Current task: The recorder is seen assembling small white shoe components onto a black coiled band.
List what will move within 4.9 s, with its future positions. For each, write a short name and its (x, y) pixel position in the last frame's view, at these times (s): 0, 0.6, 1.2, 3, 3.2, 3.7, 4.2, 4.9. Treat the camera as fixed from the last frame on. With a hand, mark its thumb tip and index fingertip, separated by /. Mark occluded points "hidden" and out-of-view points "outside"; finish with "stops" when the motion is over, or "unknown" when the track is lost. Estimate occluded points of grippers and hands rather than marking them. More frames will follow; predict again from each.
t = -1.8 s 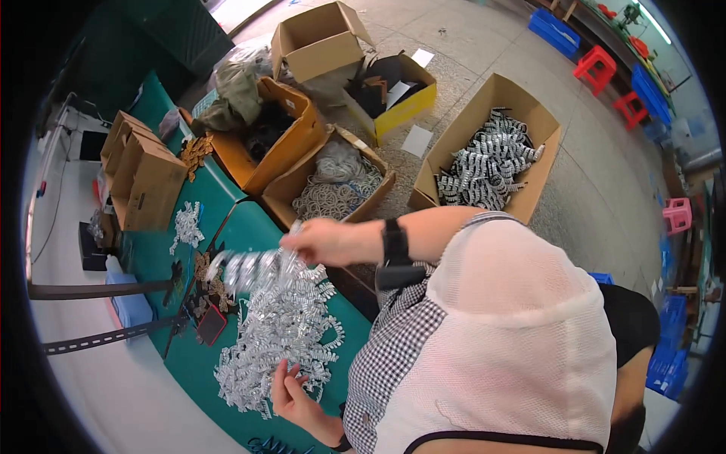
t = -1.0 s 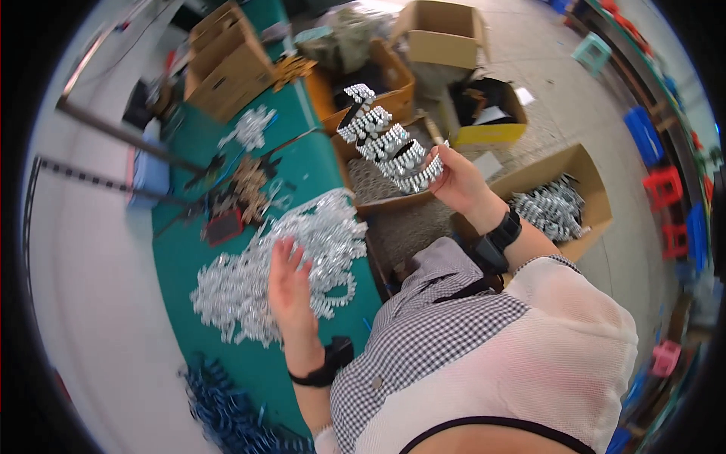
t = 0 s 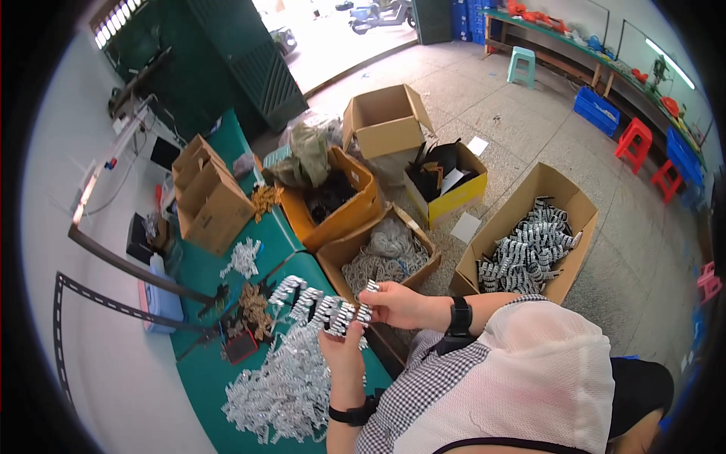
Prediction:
coiled band covered in silver beaded trim: (321, 308) (483, 206) hidden hidden hidden hidden hidden hidden
left hand: (354, 324)/(333, 307) (345, 358)/(344, 348) (308, 416)/(302, 414) (323, 453)/outside outside outside (282, 411)/(276, 409) (279, 439)/(274, 439)
right hand: (363, 294)/(361, 300) (494, 205)/(495, 214) (353, 283)/(354, 284) (318, 395)/(313, 392) (321, 395)/(313, 393) (317, 393)/(311, 393) (310, 396)/(306, 393) (294, 401)/(293, 395)

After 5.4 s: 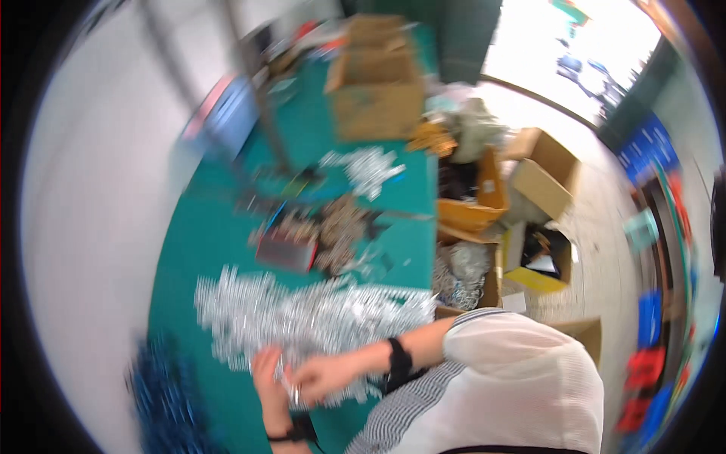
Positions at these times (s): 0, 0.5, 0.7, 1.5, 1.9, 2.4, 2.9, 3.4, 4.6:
silver-white beaded trim strip: (294, 389) (267, 409) (252, 420) outside outside outside outside outside outside
left hand: (289, 367)/(280, 353) (262, 384)/(254, 371) (261, 412)/(256, 400) outside outside (336, 425)/(327, 407) (314, 418)/(303, 405) outside outside
right hand: (306, 396)/(304, 396) outside outside outside unknown

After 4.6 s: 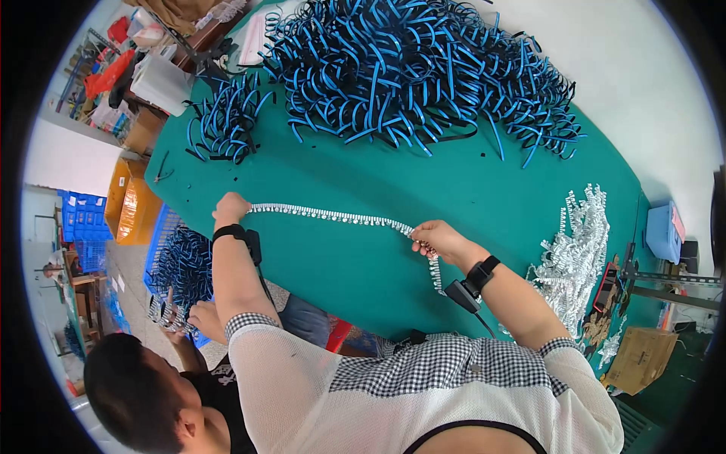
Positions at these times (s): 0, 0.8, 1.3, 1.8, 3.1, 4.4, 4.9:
silver-white beaded trim strip: (361, 219) (374, 224) (381, 222) (421, 228) (395, 219) stops
black coiled band: hidden (551, 142) (551, 142) (551, 142) (554, 142) (545, 178) (561, 207)
left hand: (246, 206)/(241, 204) (295, 186)/(290, 179) (414, 233)/(421, 229) (411, 229)/(415, 225) (518, 155)/(513, 143) (490, 203)/(492, 193) (508, 238)/(516, 232)
right hand: (415, 234)/(413, 239) (415, 225)/(415, 222) (466, 302)/(470, 291) (470, 306)/(467, 309) (518, 300)/(519, 298) (526, 181)/(521, 184) (554, 210)/(547, 202)

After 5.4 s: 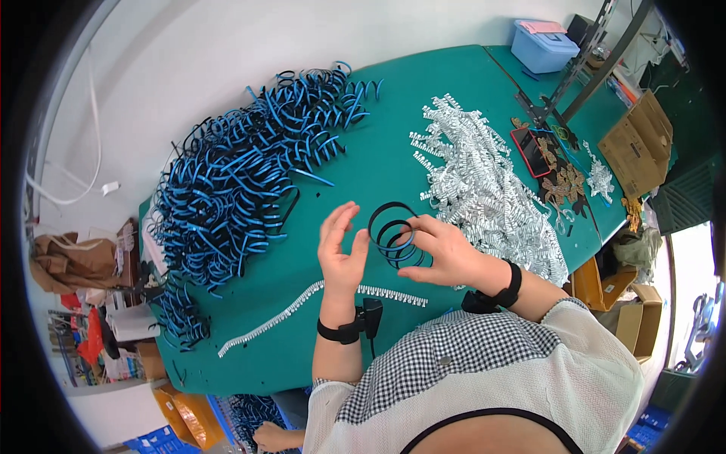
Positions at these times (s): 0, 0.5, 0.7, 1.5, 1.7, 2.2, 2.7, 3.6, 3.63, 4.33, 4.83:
black coiled band: (395, 235) (407, 326) (408, 339) (462, 439) (458, 439) (412, 376) (386, 394) (435, 414) (435, 413) (437, 408) (443, 417)
left hand: (360, 231)/(352, 213) (394, 281)/(389, 277) (405, 302)/(404, 296) (438, 376)/(436, 369) (438, 375)/(438, 369) (433, 350)/(432, 345) (416, 353)/(416, 352) (438, 360)/(439, 362) (438, 360)/(439, 362) (442, 360)/(440, 363) (448, 370)/(446, 373)
right hand: (407, 273)/(403, 242) (428, 321)/(427, 295) (436, 310)/(438, 303) (459, 365)/(461, 368) (461, 363)/(459, 368) (452, 337)/(448, 351) (435, 342)/(433, 358) (462, 349)/(457, 360) (461, 348)/(456, 358) (465, 356)/(469, 360) (471, 357)/(467, 358)

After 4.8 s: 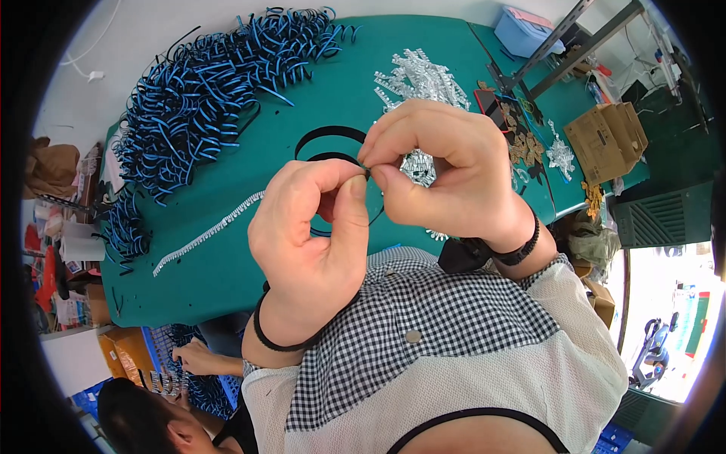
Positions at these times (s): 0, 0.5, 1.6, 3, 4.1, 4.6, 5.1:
black coiled band: (332, 155) (333, 152) (332, 148) (380, 196) (417, 63) (430, 71) (438, 84)
thin blue backing strip: hidden (361, 168) (377, 158) (373, 160) (365, 145) (318, 155) (291, 202)
left hand: (359, 179)/(356, 178) (348, 182)/(345, 178) (334, 175)/(329, 166) (296, 172)/(319, 160) (339, 202)/(339, 189) (219, 246)/(217, 240) (209, 292)/(205, 286)
right hand: (389, 176)/(382, 162) (389, 177)/(383, 163) (393, 171)/(398, 159) (386, 177)/(385, 153) (440, 75)/(437, 73) (464, 84)/(467, 79) (471, 74)/(476, 67)

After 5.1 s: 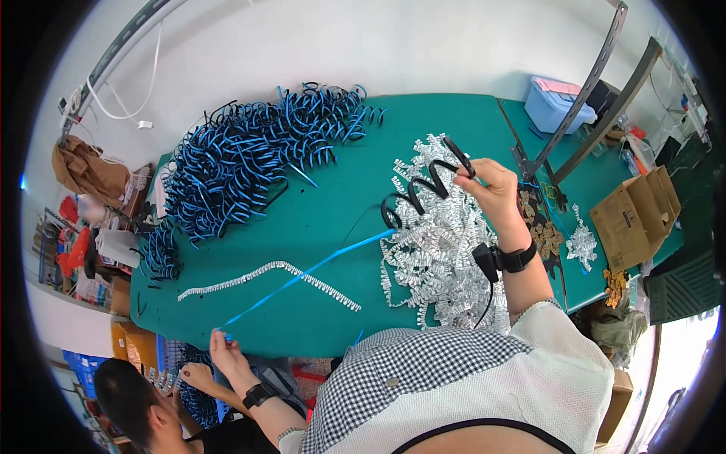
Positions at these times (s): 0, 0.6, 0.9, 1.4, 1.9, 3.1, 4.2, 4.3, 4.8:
black coiled band: (422, 193) (501, 157) (478, 146) (437, 153) (447, 174) (341, 228) (354, 230) (354, 232) (355, 252)
thin blue backing strip: (304, 275) (429, 237) (345, 367) (366, 346) (327, 368) (190, 394) stops
left hand: (217, 333)/(216, 326) (288, 395)/(290, 394) (334, 433)/(336, 432) (361, 425)/(360, 425) (324, 373)/(323, 370) (185, 375)/(194, 374) (204, 371)/(204, 369) (208, 371)/(209, 369) (246, 312)/(247, 310)
right hand: (457, 180)/(463, 172) (520, 140)/(520, 136) (495, 125)/(493, 120) (454, 124)/(451, 119) (463, 148)/(463, 140) (345, 198)/(336, 190) (359, 201)/(351, 193) (361, 204)/(353, 196) (366, 227)/(353, 219)

